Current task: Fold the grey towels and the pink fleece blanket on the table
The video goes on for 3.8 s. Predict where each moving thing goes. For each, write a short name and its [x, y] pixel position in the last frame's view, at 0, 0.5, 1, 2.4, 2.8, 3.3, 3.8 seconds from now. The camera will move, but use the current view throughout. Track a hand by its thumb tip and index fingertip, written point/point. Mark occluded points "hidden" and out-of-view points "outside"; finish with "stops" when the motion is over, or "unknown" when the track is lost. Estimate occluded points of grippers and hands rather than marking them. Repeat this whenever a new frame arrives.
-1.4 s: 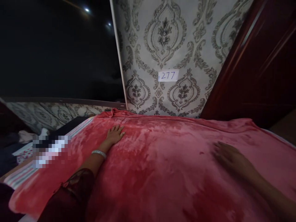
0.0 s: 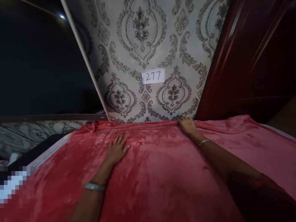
pink fleece blanket: [160, 173] [165, 176] hidden [167, 189] stops
left hand: [128, 145]/[127, 137] [129, 145]/[128, 137] [131, 147]/[129, 139] [71, 167]/[76, 163] [59, 165]/[60, 165] [78, 169]/[79, 167] [69, 161]/[72, 162]
right hand: [181, 122]/[179, 123] [180, 131]/[179, 128] unknown

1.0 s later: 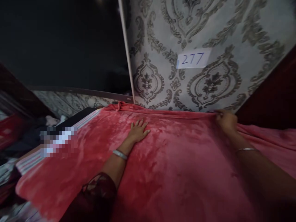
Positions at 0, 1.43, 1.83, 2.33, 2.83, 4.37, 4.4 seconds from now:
pink fleece blanket: hidden [179, 176] [179, 176] [179, 176] [179, 176] outside [216, 220]
left hand: [150, 130]/[147, 123] [100, 133]/[103, 132] [92, 130]/[92, 130] [105, 137]/[105, 136] [99, 128]/[102, 130] [72, 96]/[67, 113] [78, 103]/[72, 116]

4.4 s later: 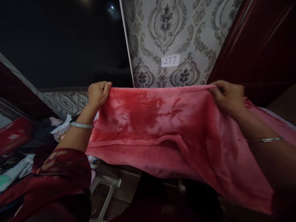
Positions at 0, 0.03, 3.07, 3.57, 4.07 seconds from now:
pink fleece blanket: [178, 133] [178, 132] [187, 139] stops
left hand: [111, 83]/[108, 92] [115, 86]/[111, 93] [112, 120]/[111, 113] [121, 124]/[121, 119] [114, 124]/[117, 119]
right hand: [210, 88]/[208, 89] [215, 87]/[212, 88] [233, 144]/[231, 146] unknown

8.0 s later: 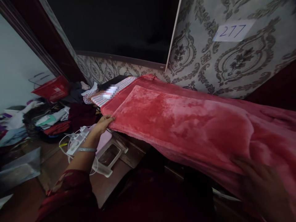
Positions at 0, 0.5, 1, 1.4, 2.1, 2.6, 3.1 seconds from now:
pink fleece blanket: [203, 126] [208, 131] [205, 127] [189, 125] [164, 111] [153, 110] [150, 109]
left hand: [117, 119]/[114, 119] [115, 119]/[111, 118] [115, 121]/[112, 119] [116, 118]/[116, 121] [113, 115]/[114, 117] [112, 94]/[111, 94] [114, 98]/[112, 96]
right hand: [242, 171]/[229, 161] [239, 173]/[227, 164] [242, 162]/[232, 149] [172, 100]/[170, 95] [143, 91]/[144, 93] [145, 76]/[146, 76] [142, 81]/[145, 82]

